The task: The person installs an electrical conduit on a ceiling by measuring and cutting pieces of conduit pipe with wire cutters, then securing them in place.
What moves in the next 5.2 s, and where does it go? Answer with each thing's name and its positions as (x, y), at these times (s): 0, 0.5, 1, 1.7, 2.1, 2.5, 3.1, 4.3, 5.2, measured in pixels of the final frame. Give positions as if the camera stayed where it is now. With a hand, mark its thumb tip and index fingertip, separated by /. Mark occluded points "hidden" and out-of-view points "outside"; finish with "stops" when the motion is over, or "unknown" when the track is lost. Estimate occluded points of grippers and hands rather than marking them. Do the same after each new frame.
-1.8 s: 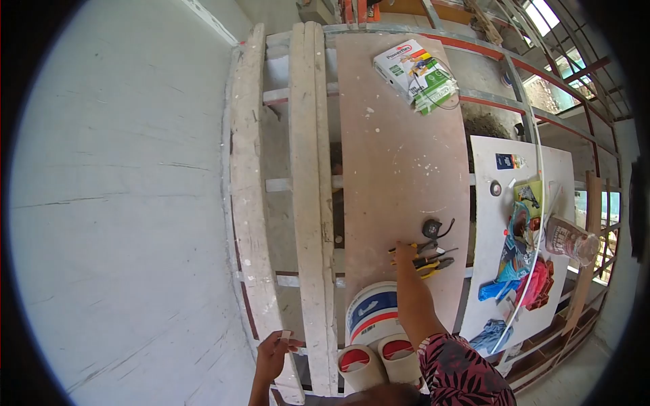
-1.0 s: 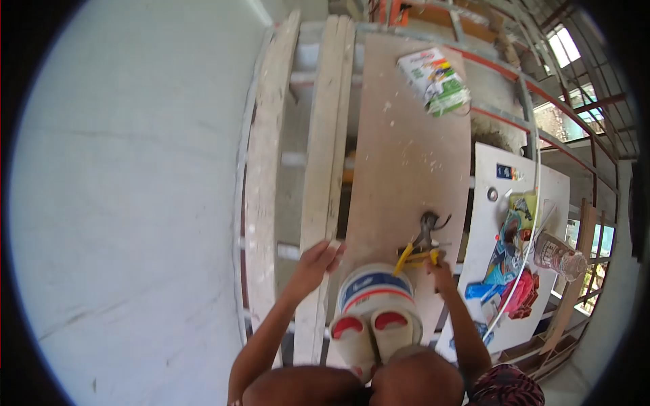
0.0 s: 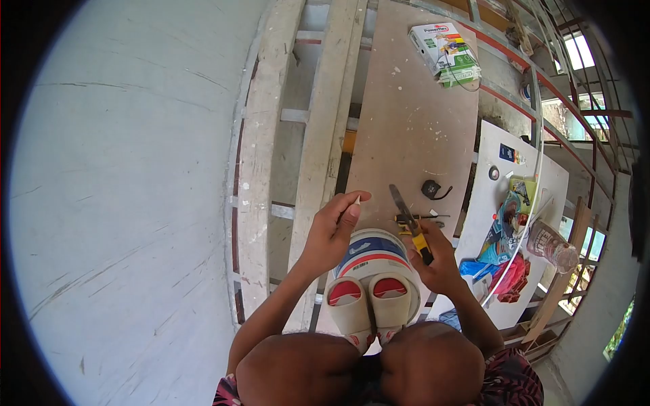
yellow-handled wire cutters: (410, 221) (407, 235) (404, 241) (400, 247) (400, 246) (400, 246) (401, 247) (423, 217) (468, 141)
small white conduit piece: (356, 202) (373, 212) (379, 214) (367, 217) (367, 216) (367, 216) (371, 221) (378, 221) hidden
left hand: (358, 206)/(365, 198) (375, 220)/(381, 203) (376, 219)/(382, 204) (366, 219)/(362, 223) (369, 221)/(364, 223) (369, 221)/(364, 224) (375, 225)/(367, 229) (377, 231)/(381, 212) unknown
right hand: (410, 253)/(412, 235) (413, 268)/(410, 242) (405, 272)/(407, 252) (402, 276)/(401, 248) (402, 275)/(400, 245) (400, 275)/(395, 257) (394, 270)/(400, 263) (408, 250)/(406, 241) (451, 171)/(460, 131)

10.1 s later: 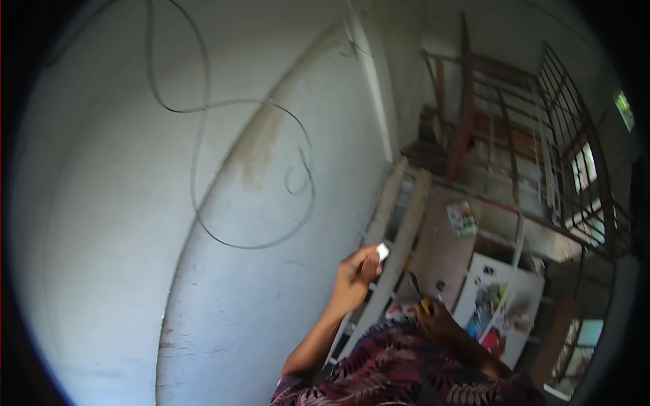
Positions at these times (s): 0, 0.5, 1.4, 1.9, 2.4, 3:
yellow-handled wire cutters: (421, 297) (444, 274) (447, 273) (440, 277) stops
small white conduit piece: (381, 252) (417, 242) (426, 244) (418, 253) stops
left hand: (377, 254)/(384, 254) (416, 245)/(416, 244) (426, 245)/(424, 247) (420, 255)/(418, 254) (416, 257)/(414, 260) (415, 255)/(413, 255)
right hand: (416, 319)/(418, 304) (444, 297)/(442, 270) (444, 295)/(447, 282) (431, 294)/(439, 288) (435, 297)/(431, 286) (434, 298)/(436, 281)

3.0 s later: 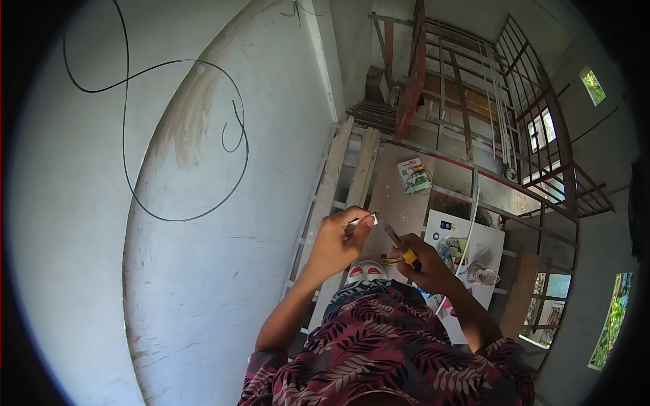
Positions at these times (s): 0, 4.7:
right hand: (398, 265)/(397, 246) (374, 259)/(379, 249)

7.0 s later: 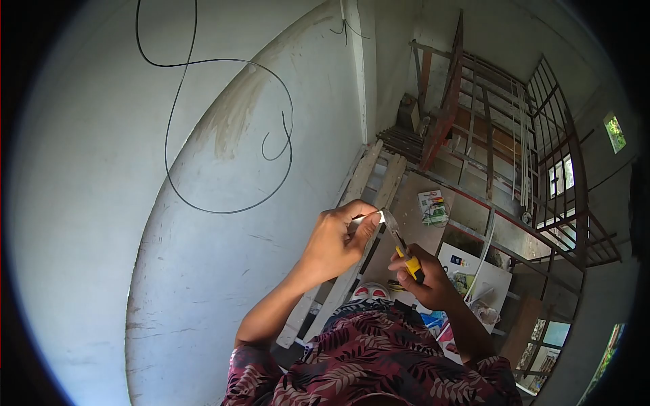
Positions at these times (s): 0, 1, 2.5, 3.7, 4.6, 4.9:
yellow-handled wire cutters: (403, 250) (399, 254) (407, 257) (421, 243) (431, 230) (432, 233)
small white conduit piece: (376, 217) (367, 226) (373, 225) (388, 249) (359, 274) (153, 169)
left hand: (376, 218)/(375, 218) (370, 227)/(365, 230) (379, 225)/(373, 230) (383, 245)/(384, 250) (358, 277)/(360, 273) (145, 180)/(144, 174)
right hand: (399, 273)/(399, 264) (395, 280)/(394, 256) (403, 278)/(397, 261) (405, 256)/(410, 227) (420, 235)/(425, 234) (417, 238)/(422, 231)

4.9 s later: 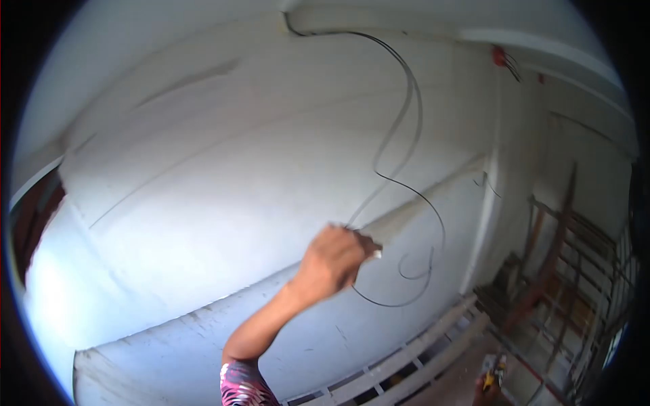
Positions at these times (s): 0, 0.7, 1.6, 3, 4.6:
yellow-handled wire cutters: (492, 376) (475, 385) (474, 384) (472, 382) (466, 376)
small white conduit piece: (377, 254) (288, 28) stops
left hand: (363, 255)/(372, 254) (284, 34)/(291, 24) (286, 41)/(286, 27) (291, 41)/(285, 27) (288, 35)/(287, 23)
right hand: (479, 377)/(485, 373) (466, 386)/(474, 380) (468, 382)/(471, 380) (465, 382)/(469, 377) (453, 387)/(461, 379)

